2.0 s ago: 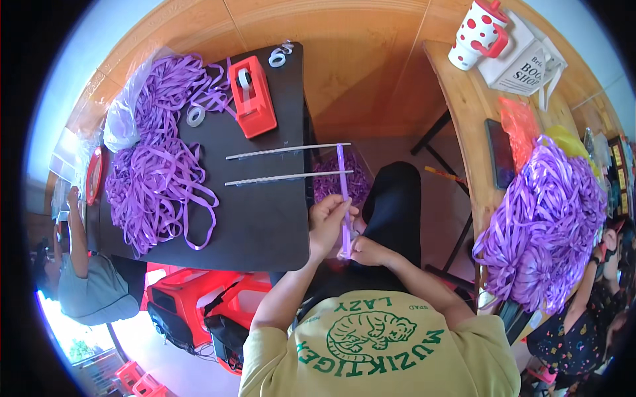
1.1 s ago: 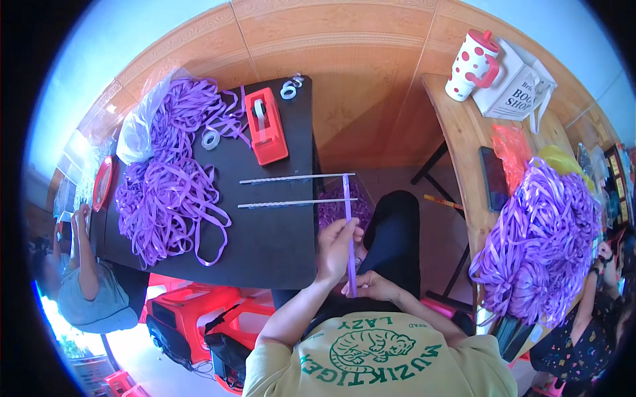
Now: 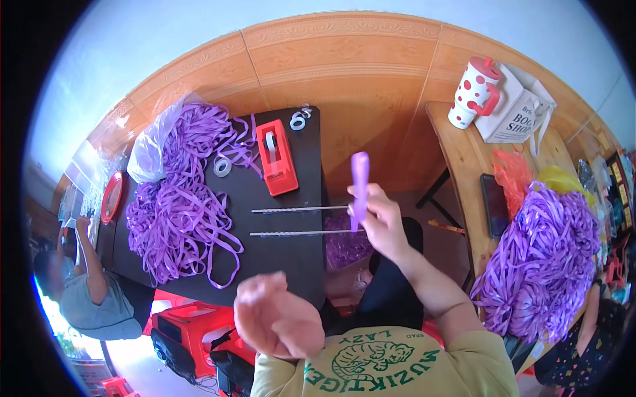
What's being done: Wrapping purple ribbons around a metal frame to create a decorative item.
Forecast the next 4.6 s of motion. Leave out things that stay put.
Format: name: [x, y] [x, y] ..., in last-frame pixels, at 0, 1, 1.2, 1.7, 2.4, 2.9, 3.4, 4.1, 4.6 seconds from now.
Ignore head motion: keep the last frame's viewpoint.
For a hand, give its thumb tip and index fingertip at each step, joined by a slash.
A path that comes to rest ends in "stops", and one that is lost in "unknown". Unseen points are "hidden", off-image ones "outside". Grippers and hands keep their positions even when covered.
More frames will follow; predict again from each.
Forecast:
purple ribbon: [359, 191] [351, 221] [350, 226] [347, 229] [350, 240] [352, 241] [355, 240] [355, 244] [351, 204]
left hand: [276, 325]/[243, 302] [352, 221]/[356, 213] [351, 222]/[355, 216] [348, 222]/[352, 217] [350, 224]/[354, 216] [353, 246]/[358, 243] [357, 259]/[366, 260] [347, 269]/[363, 268] [351, 238]/[354, 231]
right hand: [355, 209]/[352, 210] [355, 225]/[354, 228] [358, 246]/[353, 247] [361, 258]/[363, 240] [355, 280]/[357, 276] [355, 288]/[353, 279] [375, 244]/[372, 236] [356, 236]/[355, 228] [347, 193]/[345, 199]

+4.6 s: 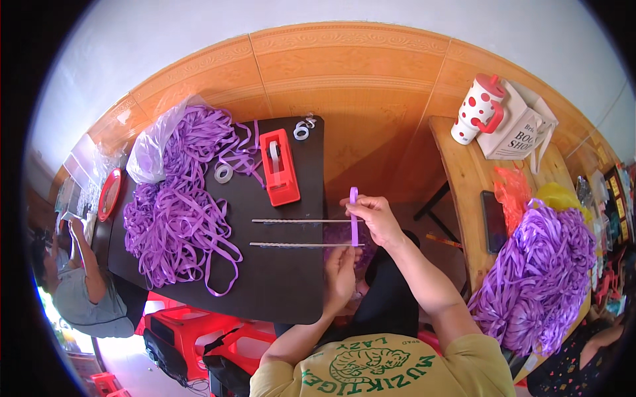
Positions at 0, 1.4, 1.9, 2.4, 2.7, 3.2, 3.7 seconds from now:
purple ribbon: [354, 216] [352, 233] [354, 237] [355, 238] [358, 241] [357, 251] hidden
left hand: [352, 250]/[355, 242] [351, 248]/[357, 240] [341, 248]/[358, 244] [336, 243]/[359, 241] [338, 241]/[362, 240] [343, 240]/[362, 241] [344, 243]/[362, 235]
right hand: [350, 205]/[348, 211] [356, 256]/[354, 257] [354, 256]/[350, 259] [345, 205]/[344, 204] [285, 167]/[290, 178] [282, 164]/[283, 170] [295, 191]/[300, 192]

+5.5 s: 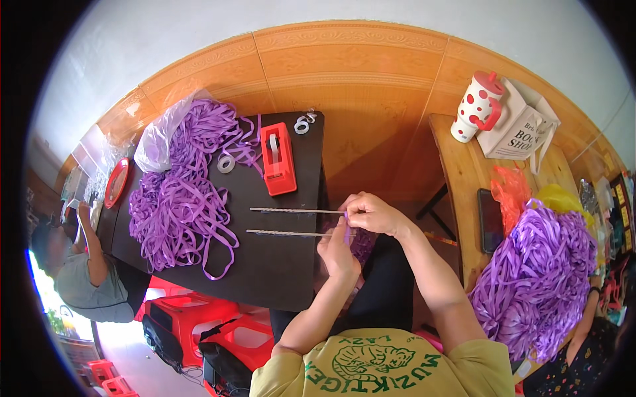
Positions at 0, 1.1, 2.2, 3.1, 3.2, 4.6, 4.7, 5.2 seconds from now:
left hand: [340, 221]/[343, 224] [339, 224]/[343, 225] [348, 231]/[350, 227] [350, 230]/[352, 227] [350, 229]/[352, 226] [343, 233]/[346, 233] [344, 233]/[348, 233] [373, 302]/[376, 302]
right hand: [352, 221]/[353, 223] [358, 224]/[355, 226] [359, 196]/[354, 193] [346, 224]/[348, 222] [346, 224]/[348, 222] [348, 224]/[339, 199] [351, 226]/[344, 208] [356, 220]/[357, 209]

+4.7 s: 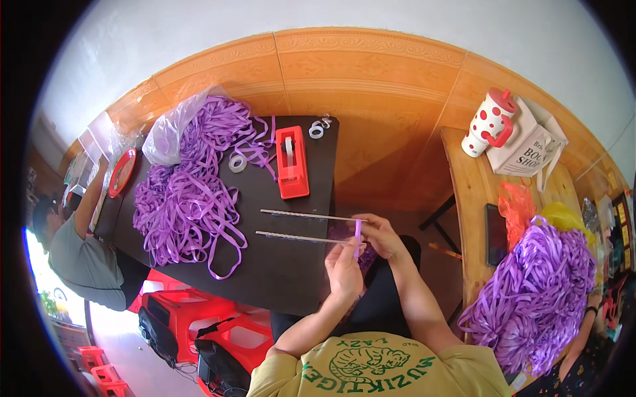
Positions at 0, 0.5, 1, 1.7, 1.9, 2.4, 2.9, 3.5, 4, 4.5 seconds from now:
purple ribbon: [228, 249] [228, 249] [228, 249] [247, 253] [268, 269] [359, 265] [355, 283] [372, 266] [369, 281] [369, 261]
left hand: [351, 240]/[355, 240] [374, 309]/[377, 309] [361, 341]/[369, 337] [286, 288]/[284, 285] [319, 311]/[319, 305] [293, 288]/[293, 288] [356, 289]/[361, 288] [358, 292]/[364, 285] [365, 289]/[368, 284] [371, 262]/[376, 263]
right hand: [358, 233]/[351, 215] [363, 228]/[365, 217] [371, 219]/[371, 214] [361, 258]/[353, 252] [315, 298]/[295, 286] [437, 231]/[430, 236] [366, 291]/[351, 266] [391, 267]/[390, 243] [378, 280]/[375, 274] [377, 245]/[373, 240]

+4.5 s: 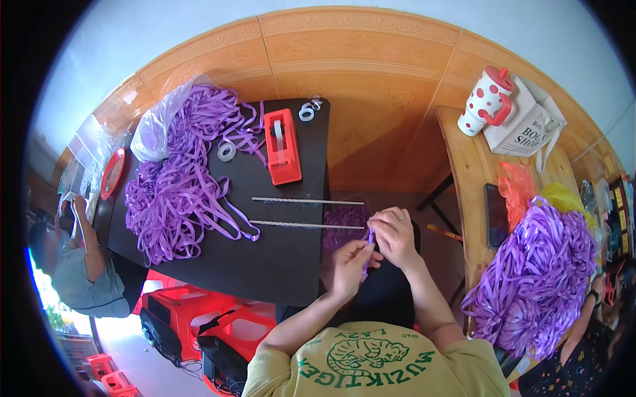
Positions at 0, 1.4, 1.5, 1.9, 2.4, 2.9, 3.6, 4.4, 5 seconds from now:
purple ribbon: [369, 246] [354, 224] [354, 226] [352, 231] [352, 239] stops
left hand: [371, 247]/[376, 248] [354, 224]/[348, 212] [354, 225]/[349, 213] [352, 224]/[352, 217] [351, 225]/[351, 218] [351, 235]/[349, 226] [348, 275]/[348, 272] [349, 269]/[345, 261] [350, 270]/[346, 264]
right hand: [377, 230]/[373, 224] [358, 242]/[356, 237] [355, 248]/[353, 244] [353, 259]/[350, 255] [348, 266]/[349, 263] [350, 264]/[345, 259] [346, 248]/[349, 248] [349, 264]/[350, 261] [353, 267]/[348, 263]

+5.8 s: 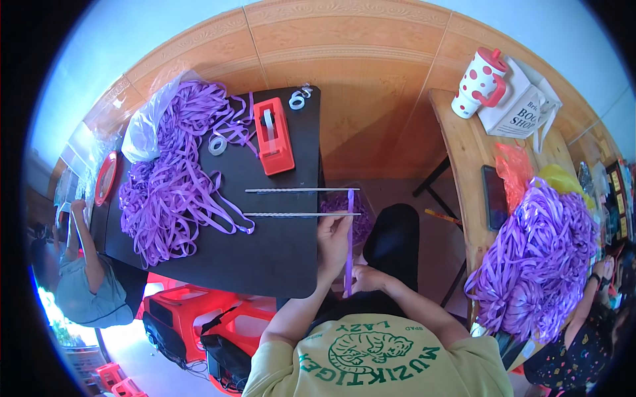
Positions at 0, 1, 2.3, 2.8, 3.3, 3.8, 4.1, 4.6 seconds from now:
purple ribbon: [350, 243] [351, 222] [342, 173] [346, 203] [339, 204] [337, 208] [339, 210] [338, 217]
left hand: [349, 217]/[349, 213] [350, 228]/[358, 225] [353, 227]/[354, 216] [346, 196]/[352, 193] [346, 195]/[350, 192] [344, 196]/[349, 191] [345, 194]/[345, 185] [342, 201]/[345, 195]
right hand: [344, 296]/[347, 285] [370, 249]/[368, 245] [345, 173]/[342, 177] [349, 200]/[345, 205] [346, 224]/[348, 217] [342, 237]/[342, 228] [343, 246]/[340, 233] [340, 255]/[338, 251]

